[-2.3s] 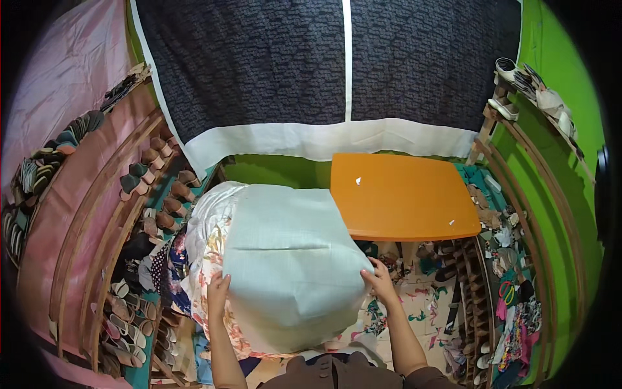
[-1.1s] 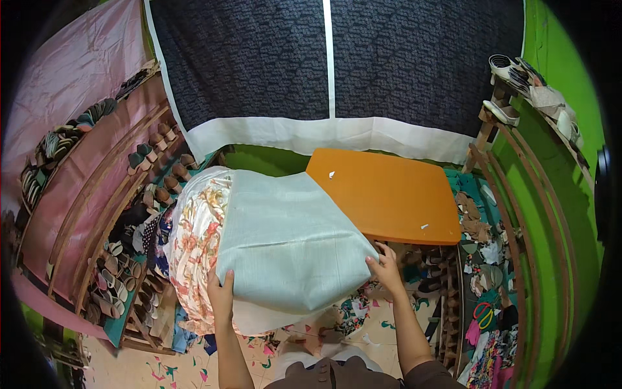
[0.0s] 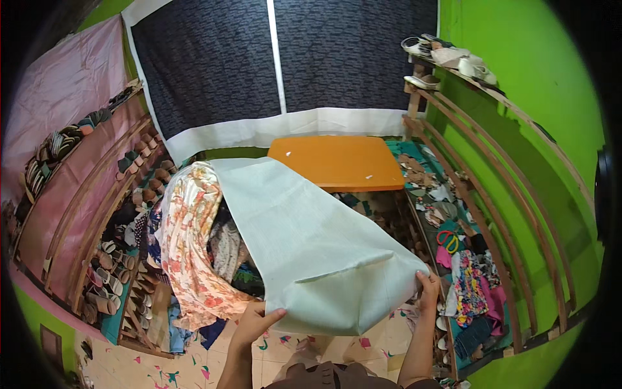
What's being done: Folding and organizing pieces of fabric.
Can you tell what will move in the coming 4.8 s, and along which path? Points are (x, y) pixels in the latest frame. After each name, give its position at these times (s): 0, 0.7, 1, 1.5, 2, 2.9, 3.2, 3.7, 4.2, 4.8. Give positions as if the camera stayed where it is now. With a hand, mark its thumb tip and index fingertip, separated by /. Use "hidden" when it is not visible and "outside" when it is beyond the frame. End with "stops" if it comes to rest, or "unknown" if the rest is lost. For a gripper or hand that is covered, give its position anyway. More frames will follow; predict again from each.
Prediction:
blue satin fabric with white backing: (316, 251) (400, 295) (373, 259) (349, 206) (350, 157) (337, 163) (329, 174) (326, 164) (330, 164) (328, 159)
left hand: (283, 311)/(286, 313) (321, 259)/(321, 255) (294, 200)/(297, 205) (285, 155)/(286, 156) (293, 125)/(291, 126) (290, 134)/(288, 137) (288, 154)/(288, 157) (287, 144)/(292, 149) (302, 154)/(305, 161) (293, 145)/(297, 146)
right hand: (419, 273)/(415, 266) (473, 239)/(470, 231) (446, 194)/(441, 197) (412, 148)/(410, 155) (398, 116)/(399, 125) (364, 130)/(366, 136) (362, 167)/(366, 172) (362, 146)/(360, 149) (361, 143)/(357, 148) (358, 139)/(352, 140)

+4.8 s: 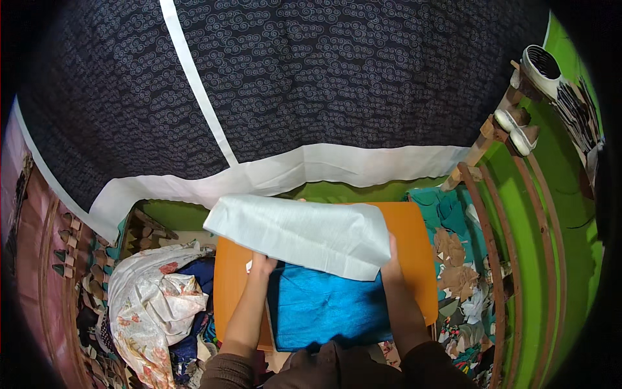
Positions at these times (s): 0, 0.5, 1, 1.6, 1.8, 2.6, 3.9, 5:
blue satin fabric with white backing: (323, 272) (317, 264) (319, 255) (326, 277) (330, 290) (331, 376) outside outside
left hand: (259, 235)/(267, 229) (295, 279)/(287, 263) (282, 323)/(267, 307) (279, 314)/(281, 314) (282, 328)/(284, 325) outside outside outside
right hand: (380, 226)/(368, 222) (367, 202)/(367, 189) (378, 286)/(387, 272) (375, 296)/(372, 292) (385, 305)/(382, 297) outside/(392, 383) outside (437, 378)/(433, 375)

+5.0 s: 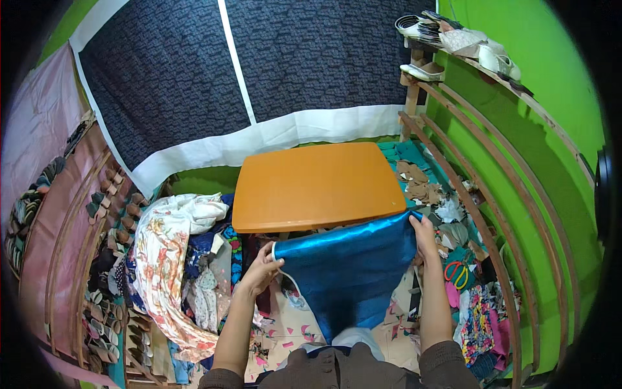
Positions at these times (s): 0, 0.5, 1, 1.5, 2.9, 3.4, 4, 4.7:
blue satin fabric with white backing: (345, 272) (326, 207) (325, 173) (322, 184) (323, 182) (321, 176) (315, 150) (312, 162)
left hand: (282, 262)/(276, 247) (265, 193)/(243, 177) (268, 148)/(254, 142) (268, 158)/(258, 155) (301, 163)/(298, 155) (299, 153)/(296, 143) (289, 120)/(290, 118) (284, 132)/(286, 128)
right hand: (409, 218)/(405, 218) (378, 163)/(382, 172) (365, 134)/(363, 136) (347, 142)/(346, 143) (333, 156)/(333, 148) (331, 144)/(330, 140) (325, 112)/(325, 107) (329, 125)/(329, 120)

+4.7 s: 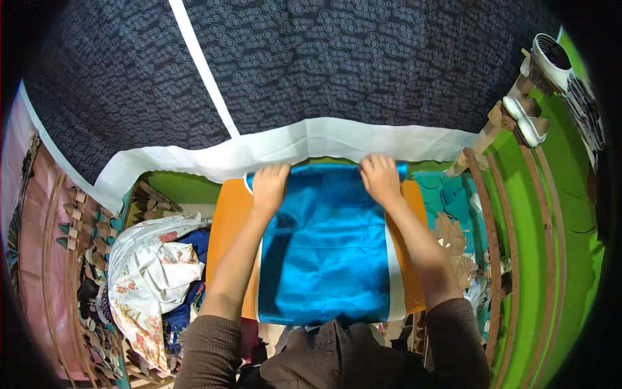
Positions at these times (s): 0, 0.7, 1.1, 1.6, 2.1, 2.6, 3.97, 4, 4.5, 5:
blue satin fabric with white backing: (326, 243) (324, 265) (326, 262) (325, 263) (329, 266) (325, 236) (330, 270) (330, 271) (334, 267) (331, 275)
left hand: (285, 173)/(288, 166) (296, 291)/(307, 270) (319, 282)/(322, 261) (294, 252)/(290, 232) (294, 227)/(292, 210) (276, 169)/(280, 162) (289, 309)/(295, 295) (289, 310)/(295, 295) (285, 276)/(287, 267) (288, 322)/(288, 311)
right hand: (365, 171)/(366, 164) (352, 291)/(354, 278) (326, 275)/(326, 255) (349, 254)/(352, 234) (364, 227)/(367, 207) (372, 161)/(371, 153) unknown

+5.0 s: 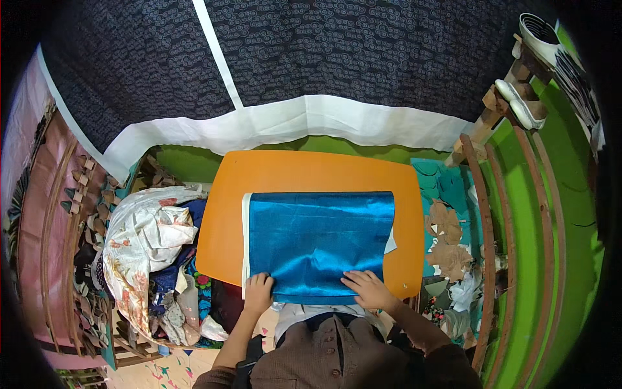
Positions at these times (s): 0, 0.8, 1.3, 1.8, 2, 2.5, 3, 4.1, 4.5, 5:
blue satin fabric with white backing: (318, 246) (318, 244) (318, 246) (311, 178) (317, 156) (311, 237) (315, 242) (302, 219) stops
left hand: (272, 292)/(272, 280) (292, 220)/(287, 203) (273, 208)/(279, 192) (256, 157)/(266, 145) (250, 172)/(258, 158) (265, 286)/(272, 268) (272, 231)/(256, 217) (253, 194)/(244, 187) (308, 260)/(306, 241) (271, 275)/(273, 248)
right hand: (354, 296)/(344, 279) (337, 213)/(341, 197) (364, 207)/(364, 192) (381, 157)/(369, 147) (384, 175)/(369, 160) (361, 285)/(347, 275) (357, 236)/(361, 220) (337, 201)/(346, 197) (309, 232)/(312, 212) (332, 279)/(327, 253)

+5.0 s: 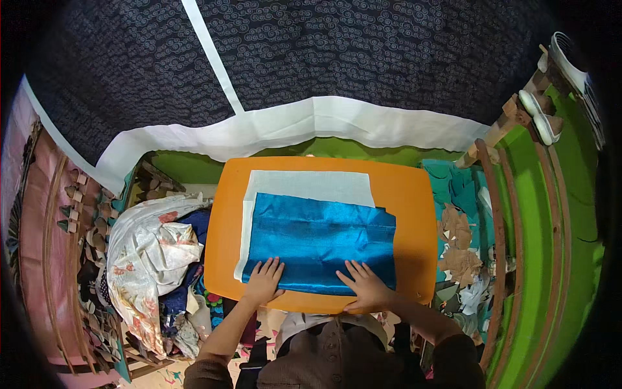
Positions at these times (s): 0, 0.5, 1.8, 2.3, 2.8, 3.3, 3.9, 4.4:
blue satin fabric with white backing: (317, 233) (321, 271) (325, 242) (325, 242) (324, 241) (325, 217) (318, 208) (315, 262)
left hand: (285, 291)/(286, 263) (274, 301)/(286, 291) (313, 249)/(308, 228) (287, 225)/(278, 208) (290, 213)/(294, 194) (283, 189)/(291, 180) (279, 250)/(285, 244) (290, 258)/(298, 258)
right hand: (348, 293)/(342, 268) (366, 298)/(360, 287) (355, 208)/(359, 193) (366, 223)/(374, 208) (363, 217)/(357, 195) (365, 192)/(359, 182) (363, 249)/(356, 243) (359, 283)/(356, 274)

